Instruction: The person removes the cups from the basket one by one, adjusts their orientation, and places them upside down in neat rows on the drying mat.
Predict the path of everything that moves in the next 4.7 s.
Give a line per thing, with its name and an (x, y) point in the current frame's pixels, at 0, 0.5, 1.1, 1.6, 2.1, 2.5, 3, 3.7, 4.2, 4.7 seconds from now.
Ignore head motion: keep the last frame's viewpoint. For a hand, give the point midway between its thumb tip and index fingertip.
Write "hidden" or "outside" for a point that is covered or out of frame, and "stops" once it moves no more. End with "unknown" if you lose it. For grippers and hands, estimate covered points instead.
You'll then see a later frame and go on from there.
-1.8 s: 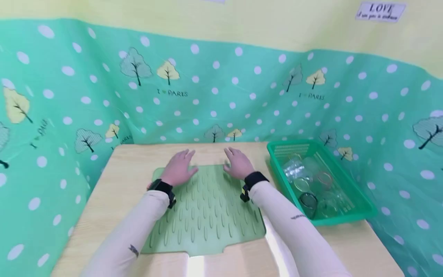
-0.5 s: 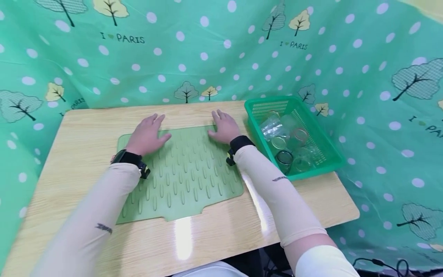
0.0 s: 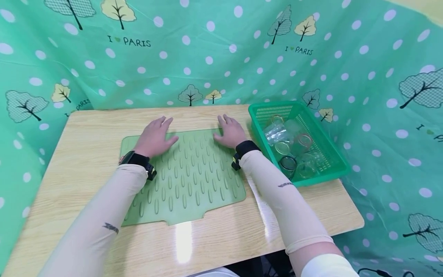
clear glass cup: (275, 129) (275, 129) (275, 129) (274, 130) (272, 131) (272, 130) (279, 120) (250, 104) (212, 116) (186, 125)
left hand: (171, 127) (172, 127) (172, 128) (170, 134) (170, 138) (170, 138) (170, 136) (166, 130) (178, 118) (183, 123)

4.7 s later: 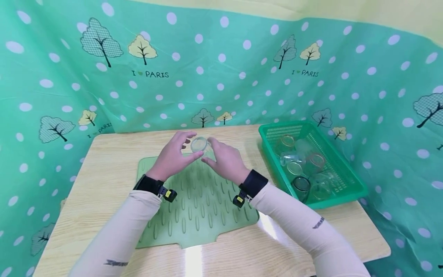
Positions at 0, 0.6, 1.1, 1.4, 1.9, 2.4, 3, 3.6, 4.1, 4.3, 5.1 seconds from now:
clear glass cup: (200, 146) (193, 152) (170, 161) (157, 163) (151, 166) (152, 166) (151, 164) (153, 163) (153, 163) (153, 162) (148, 163)
left hand: (196, 144) (194, 150) (169, 158) (156, 159) (148, 162) (148, 163) (148, 161) (149, 159) (149, 159) (150, 159) (171, 150)
right hand: (202, 149) (196, 154) (210, 159) (215, 163) (215, 163) stops

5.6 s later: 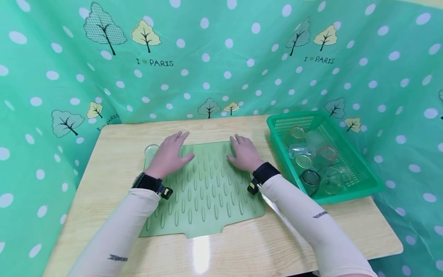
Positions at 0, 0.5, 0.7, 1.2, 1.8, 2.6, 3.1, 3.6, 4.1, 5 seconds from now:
right hand: (226, 146) (235, 128) (245, 120) (273, 117) (288, 123) (293, 134) (294, 135) stops

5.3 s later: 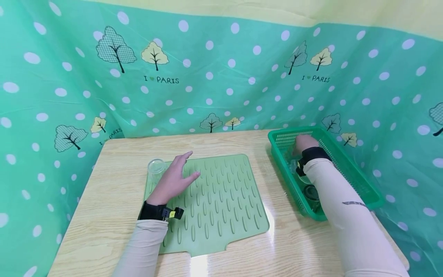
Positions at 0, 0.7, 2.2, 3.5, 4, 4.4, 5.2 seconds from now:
yellow-tinted glass cup: (295, 150) (295, 150) (210, 152) (194, 162) (196, 167) (197, 165) (197, 163)
right hand: (294, 152) (294, 150) (204, 151) (228, 178) stops

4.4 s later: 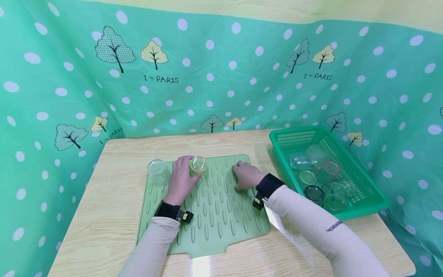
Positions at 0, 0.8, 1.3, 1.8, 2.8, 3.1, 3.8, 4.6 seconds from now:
left hand: (194, 167) (193, 164) (186, 158) (178, 153) (172, 153) (174, 154) (178, 155) (183, 157)
right hand: (230, 180) (230, 180) (230, 175) (263, 137) (302, 161) stops

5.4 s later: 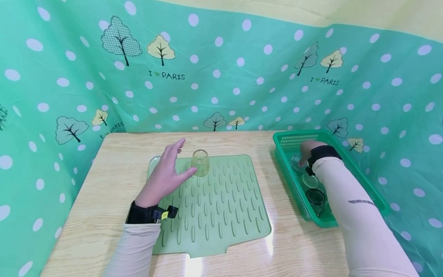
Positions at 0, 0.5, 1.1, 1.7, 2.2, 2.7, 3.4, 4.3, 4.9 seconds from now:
clear glass cup: (298, 162) (299, 163) (305, 152) (271, 136) (237, 148) (232, 156) (237, 158) stops
left hand: (187, 154) (188, 154) (189, 154) (190, 154) (184, 152) (178, 151) stops
right hand: (301, 165) (300, 168) (307, 155) (273, 136) (237, 149) (233, 156) (237, 160) stops

